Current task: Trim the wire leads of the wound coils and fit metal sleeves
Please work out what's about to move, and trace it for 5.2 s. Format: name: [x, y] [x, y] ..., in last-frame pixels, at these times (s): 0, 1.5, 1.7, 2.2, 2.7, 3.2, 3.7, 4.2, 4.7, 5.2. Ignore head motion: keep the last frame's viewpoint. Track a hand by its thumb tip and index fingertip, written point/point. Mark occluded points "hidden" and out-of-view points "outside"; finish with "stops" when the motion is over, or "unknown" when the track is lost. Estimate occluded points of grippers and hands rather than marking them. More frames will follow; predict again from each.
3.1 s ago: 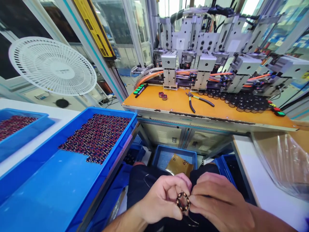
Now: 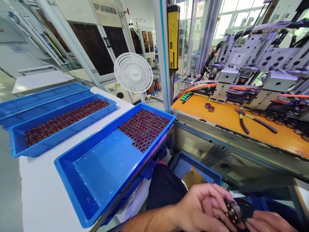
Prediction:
copper-wound ring coil: [234, 212] [237, 221] [232, 204] [234, 202] [237, 208] [238, 200] [237, 202] [238, 203] [235, 205] [226, 194]
left hand: outside/[223, 209] [232, 225]/[233, 214] [234, 222]/[227, 205] [237, 219]/[234, 197] [237, 221]/[236, 205] [232, 211]/[234, 195] [239, 213]/[246, 198] [238, 212]/[245, 203] [233, 210]/[249, 209] [221, 202]/[237, 204]

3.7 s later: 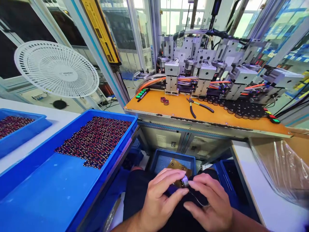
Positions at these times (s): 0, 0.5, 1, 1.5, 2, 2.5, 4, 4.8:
copper-wound ring coil: [184, 182] [186, 183] [183, 186] [176, 180] [159, 169] [164, 168] [168, 170] [168, 175]
green and black cutting pliers: [195, 104] [195, 104] [195, 104] [195, 104] [192, 106] [206, 146] [189, 193] [193, 196]
left hand: [188, 190]/[189, 177] [187, 191]/[189, 181] [183, 191]/[192, 185] [174, 188]/[182, 186] [159, 178]/[163, 174] [164, 176]/[168, 172] [168, 178]/[173, 174] [166, 183]/[159, 175]
right hand: [188, 198]/[188, 186] [194, 185]/[192, 191] [207, 203]/[190, 195] [189, 163]/[193, 170] [186, 111]/[193, 105] [208, 154]/[200, 138] [190, 212]/[180, 185] [200, 227]/[185, 194]

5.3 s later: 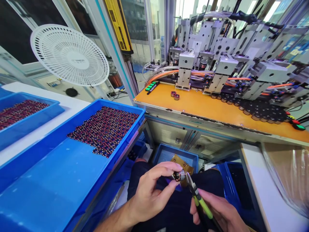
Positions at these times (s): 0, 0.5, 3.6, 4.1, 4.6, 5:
copper-wound ring coil: [179, 175] [179, 175] [86, 151] hidden hidden hidden
green and black cutting pliers: [200, 197] [196, 195] hidden [210, 101] [211, 102] [214, 103]
red-wound ring coil: [173, 94] [173, 94] [173, 94] [173, 94] [173, 94] [160, 91]
left hand: [174, 183]/[175, 175] [174, 183]/[174, 173] [91, 147]/[90, 145] [148, 105]/[145, 96] [175, 90]/[173, 87] [164, 86]/[161, 83]

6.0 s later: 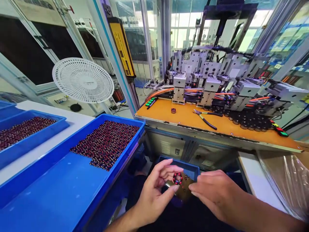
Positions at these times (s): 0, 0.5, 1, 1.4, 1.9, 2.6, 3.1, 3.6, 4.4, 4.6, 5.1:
red-wound ring coil: [178, 179] [179, 182] [182, 187] [184, 191] [183, 188] [183, 188] [182, 187] [186, 190] [187, 194] [186, 197] [191, 208]
left hand: [178, 188]/[173, 162] [180, 190]/[173, 164] [183, 195]/[177, 169] [182, 200]/[178, 172] [182, 196]/[181, 176] [185, 194]/[177, 168] [184, 194]/[178, 169] [188, 198]/[187, 180] [190, 203]/[190, 187] [188, 205]/[190, 189] [193, 219]/[194, 205]
right hand: [195, 188]/[195, 200] [196, 219]/[196, 227] [187, 187]/[191, 195] [189, 192]/[191, 193] [185, 204]/[192, 200] [194, 196]/[193, 203] [192, 196]/[192, 206] [197, 192]/[197, 202] [193, 190]/[198, 198] [195, 186]/[201, 199] [184, 194]/[190, 200]

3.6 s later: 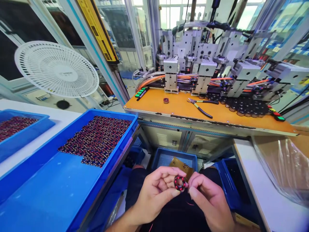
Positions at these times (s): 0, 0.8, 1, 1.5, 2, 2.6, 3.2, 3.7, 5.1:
red-wound ring coil: [180, 183] [181, 187] [180, 189] [184, 201] [180, 195] [180, 196] [179, 199] [175, 199] [182, 200]
left hand: [181, 192]/[180, 175] [182, 197]/[183, 181] [181, 200]/[183, 183] [185, 215]/[187, 199] [181, 208]/[184, 191] [180, 207]/[183, 192] [180, 220]/[183, 191] [176, 221]/[181, 195] [183, 216]/[186, 192]
right hand: [190, 185]/[191, 194] [186, 184]/[192, 191] [188, 179]/[195, 191] [177, 189]/[183, 194] [184, 184]/[191, 194] [185, 188]/[191, 202] [186, 196]/[193, 211] [194, 215]/[196, 218] [193, 203]/[190, 206]

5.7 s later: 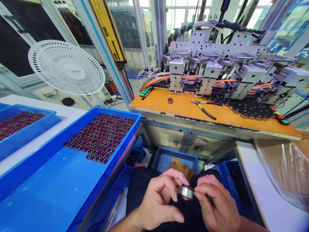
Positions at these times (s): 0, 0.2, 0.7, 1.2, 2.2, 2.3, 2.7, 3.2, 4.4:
red-wound ring coil: [187, 192] [190, 201] [192, 192] [190, 188] [192, 191] [191, 187] [192, 190] [192, 180] [193, 182]
left hand: [185, 230]/[175, 206] [180, 227]/[173, 197] [193, 204]/[191, 191] [193, 202]/[188, 184] [190, 199]/[192, 190] [189, 198]/[191, 186] [179, 183]/[190, 179] [190, 194]/[186, 183] [195, 197]/[188, 185]
right hand: [198, 189]/[194, 195] [200, 200]/[198, 206] [204, 196]/[201, 202] [199, 186]/[196, 192] [202, 192]/[201, 200] [204, 188]/[200, 193] [204, 188]/[201, 195] [205, 181]/[201, 186] [205, 183]/[203, 192]

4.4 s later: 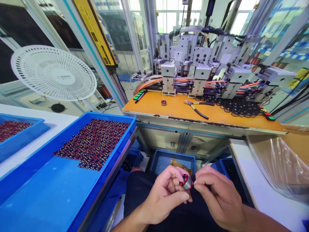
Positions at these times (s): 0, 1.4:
red-wound ring coil: [186, 182] [189, 172]
left hand: [189, 197]/[182, 186] [174, 179]/[173, 168]
right hand: [198, 182]/[196, 191] [194, 174]/[192, 169]

